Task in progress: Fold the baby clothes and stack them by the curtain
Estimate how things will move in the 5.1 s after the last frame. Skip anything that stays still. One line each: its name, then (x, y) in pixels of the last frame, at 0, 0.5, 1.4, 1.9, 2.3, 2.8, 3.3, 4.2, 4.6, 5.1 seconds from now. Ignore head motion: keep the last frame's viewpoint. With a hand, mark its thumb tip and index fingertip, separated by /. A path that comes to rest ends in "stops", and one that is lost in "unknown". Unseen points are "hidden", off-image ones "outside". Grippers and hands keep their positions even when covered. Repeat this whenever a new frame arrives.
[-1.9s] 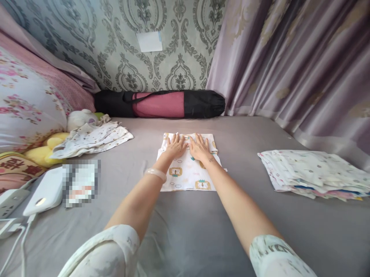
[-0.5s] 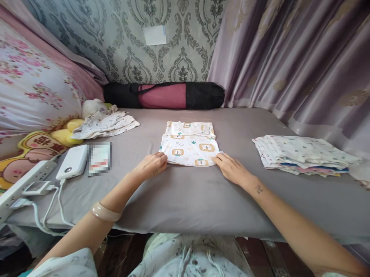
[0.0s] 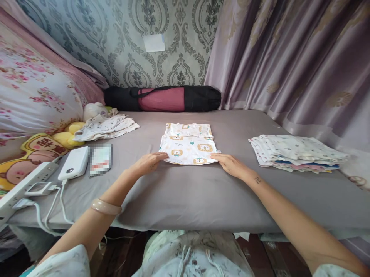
left hand: (157, 161)/(169, 158) (155, 171)/(168, 167) (162, 136)/(163, 138) (166, 128)/(165, 130) (166, 130)/(165, 133) (165, 133)/(163, 134) (184, 132)/(180, 125) (187, 139)/(185, 133) (181, 138)/(175, 133) (172, 137)/(168, 133)
right hand: (220, 161)/(208, 158) (231, 169)/(215, 166) (218, 136)/(216, 138) (216, 129)/(216, 131) (214, 131)/(216, 133) (214, 133)/(216, 136) (201, 129)/(201, 123) (189, 140)/(187, 134) (197, 138)/(199, 133) (203, 136)/(208, 133)

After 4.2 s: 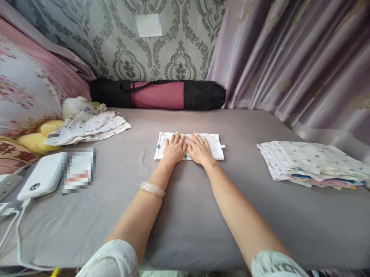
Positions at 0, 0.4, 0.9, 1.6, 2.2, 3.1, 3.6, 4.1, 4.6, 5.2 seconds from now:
left hand: (186, 144)/(185, 136) (179, 142)/(173, 135) (169, 140)/(164, 135) (175, 141)/(168, 135) (159, 158)/(156, 155) (99, 173)/(84, 172) (157, 151)/(154, 146) (190, 142)/(188, 134) (190, 143)/(189, 136) (187, 143)/(185, 135)
right hand: (189, 145)/(187, 137) (199, 142)/(201, 136) (206, 141)/(211, 136) (204, 142)/(208, 136) (188, 145)/(188, 138) unknown

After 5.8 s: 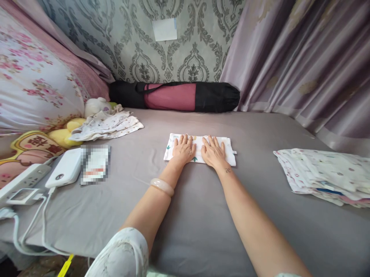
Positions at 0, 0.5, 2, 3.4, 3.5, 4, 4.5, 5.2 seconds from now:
left hand: (195, 145)/(191, 137) (189, 143)/(185, 136) (181, 140)/(178, 135) (168, 134)/(172, 131) (167, 133)/(171, 131) (166, 133)/(169, 131) (164, 133)/(166, 130) (166, 129)/(169, 128)
right hand: (204, 146)/(204, 139) (208, 146)/(207, 138) (213, 145)/(215, 137) (188, 146)/(191, 138) (189, 145)/(192, 138) (180, 143)/(185, 136) (174, 144)/(180, 136) (174, 140)/(176, 131)

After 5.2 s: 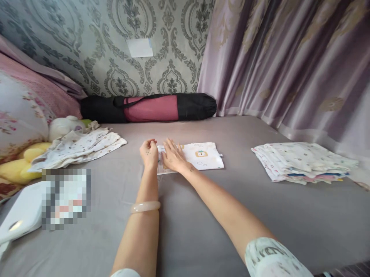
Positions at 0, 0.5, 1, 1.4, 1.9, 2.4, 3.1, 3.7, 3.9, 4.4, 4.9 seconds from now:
white lion-print baby garment: (187, 157) (190, 157) (188, 157) (188, 157) (188, 157) (191, 154) (196, 150) (194, 158) stops
left hand: (153, 142)/(156, 139) (168, 146)/(172, 143) (178, 151)/(176, 146) (175, 148)/(175, 147) (168, 149)/(170, 146) (165, 138)/(164, 134) (164, 151)/(170, 151) (180, 150)/(183, 144) (189, 153)/(188, 146) (188, 152)/(185, 146) (185, 152)/(183, 146)
right hand: (163, 151)/(163, 142) (174, 157)/(174, 147) (197, 150)/(195, 144) (209, 145)/(203, 143) (209, 144)/(204, 144) (214, 141)/(211, 142) (221, 151)/(216, 150) (202, 141)/(199, 134) (193, 153)/(191, 143) (192, 154)/(190, 146) (189, 154)/(187, 146)

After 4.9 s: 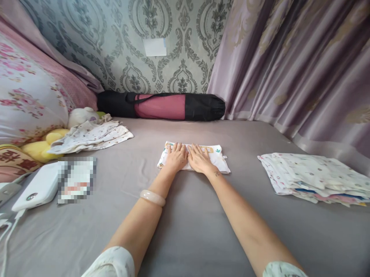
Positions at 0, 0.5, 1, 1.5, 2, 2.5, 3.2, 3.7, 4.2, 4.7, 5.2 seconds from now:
left hand: (187, 151)/(186, 146) (191, 155)/(189, 149) (184, 153)/(183, 149) (181, 152)/(178, 148) (176, 150)/(175, 148) (166, 147)/(167, 144) (166, 148)/(168, 146) (162, 147)/(166, 145) stops
right hand: (190, 154)/(190, 146) (196, 154)/(197, 147) (203, 155)/(201, 148) (207, 153)/(208, 147) (210, 153)/(212, 148) (210, 151)/(212, 145) (194, 153)/(197, 147) (188, 151)/(191, 144) unknown

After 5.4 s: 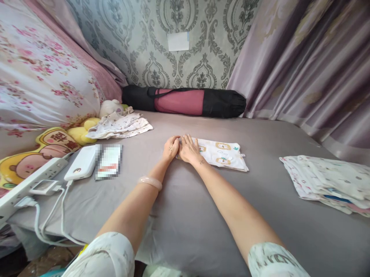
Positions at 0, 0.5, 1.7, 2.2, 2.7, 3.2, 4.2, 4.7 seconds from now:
white lion-print baby garment: (211, 153) (211, 153) (210, 154) (212, 155) (262, 158) (369, 172) outside outside
left hand: (177, 139)/(182, 137) (176, 139)/(180, 138) (185, 146)/(181, 148) (188, 144)/(183, 146) (242, 135)/(232, 137) (318, 143)/(308, 147) (330, 168)/(321, 171) (335, 175)/(328, 161)
right hand: (179, 144)/(182, 137) (180, 144)/(181, 139) (236, 156)/(238, 156) (240, 159)/(238, 157) (286, 153)/(285, 153) outside outside outside

